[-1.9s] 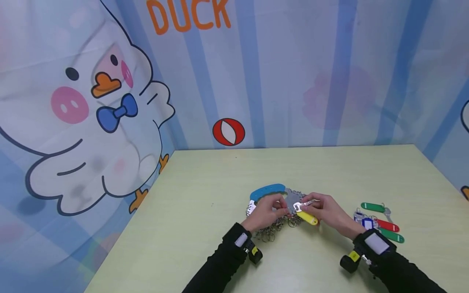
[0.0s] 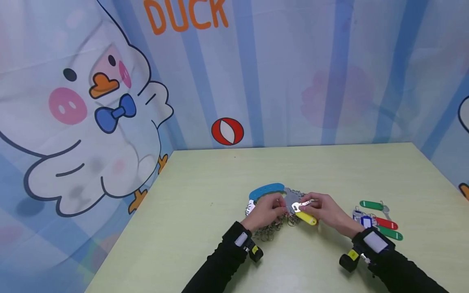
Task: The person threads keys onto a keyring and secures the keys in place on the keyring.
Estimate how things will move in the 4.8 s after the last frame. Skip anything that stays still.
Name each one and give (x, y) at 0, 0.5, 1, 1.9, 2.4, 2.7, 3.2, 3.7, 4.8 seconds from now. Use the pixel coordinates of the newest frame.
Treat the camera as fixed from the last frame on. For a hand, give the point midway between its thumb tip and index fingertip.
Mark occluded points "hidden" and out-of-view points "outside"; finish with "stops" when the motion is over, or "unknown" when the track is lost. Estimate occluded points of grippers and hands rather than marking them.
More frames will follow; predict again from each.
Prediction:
key with yellow tag: (303, 212) (302, 212) (302, 210) (286, 234) stops
key with blue tag: (358, 216) (358, 216) (358, 216) (358, 216) (358, 216) (360, 227) (341, 200) (334, 195) (298, 207)
left hand: (282, 204) (281, 204) (281, 201) (275, 211) (285, 212) (286, 211) (285, 212) (289, 208) (287, 205)
right hand: (295, 201) (293, 200) (293, 199) (306, 206) (344, 203) (346, 206) (334, 192) (322, 183) (287, 208)

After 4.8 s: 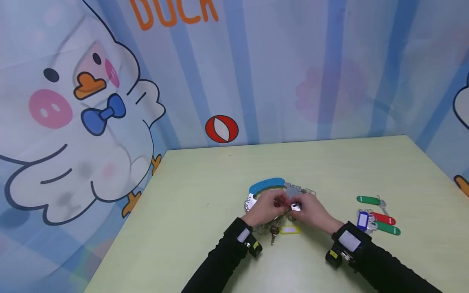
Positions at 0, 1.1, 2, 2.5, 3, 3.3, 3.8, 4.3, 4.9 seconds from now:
key with blue tag: (296, 207) (300, 200) (301, 219) (302, 219) (297, 219) stops
right hand: (284, 205) (288, 196) (286, 202) (287, 203) (290, 202) (290, 202) stops

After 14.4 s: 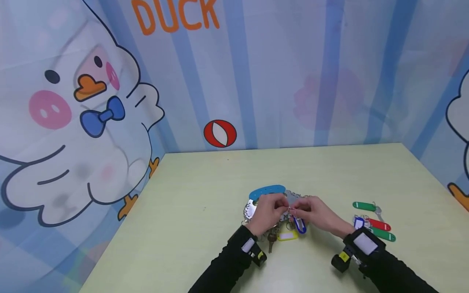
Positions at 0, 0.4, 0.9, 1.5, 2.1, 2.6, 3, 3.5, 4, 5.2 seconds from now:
key with blue tag: (298, 225) (299, 224) (298, 224) (299, 223) (296, 224) (295, 224) (298, 223) (301, 236) (301, 240) (297, 241)
left hand: (284, 203) (285, 202) (283, 203) (285, 203) (283, 203) (282, 202) (282, 202) (280, 222) (282, 228) (287, 223)
right hand: (285, 207) (286, 207) (286, 207) (286, 206) (284, 207) (283, 208) (288, 209) (290, 221) (289, 226) (360, 202)

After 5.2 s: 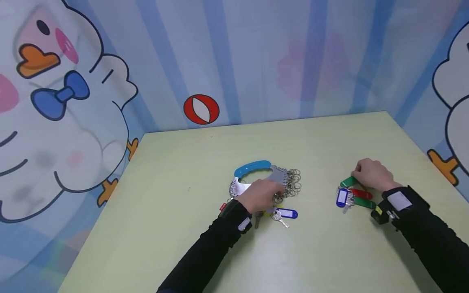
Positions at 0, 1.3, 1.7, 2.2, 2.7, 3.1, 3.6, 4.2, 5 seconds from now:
key with green tag: (350, 181) (313, 189) (292, 194) (292, 195) (292, 199) (291, 200) (299, 198) (300, 199) (293, 197)
left hand: (273, 198) (275, 188) (273, 188) (272, 184) (271, 183) (273, 185) (274, 195) (275, 193) (271, 183)
right hand: (344, 173) (293, 177) (276, 191) (274, 187) (273, 188) (274, 189) (281, 186) (281, 186) (275, 186)

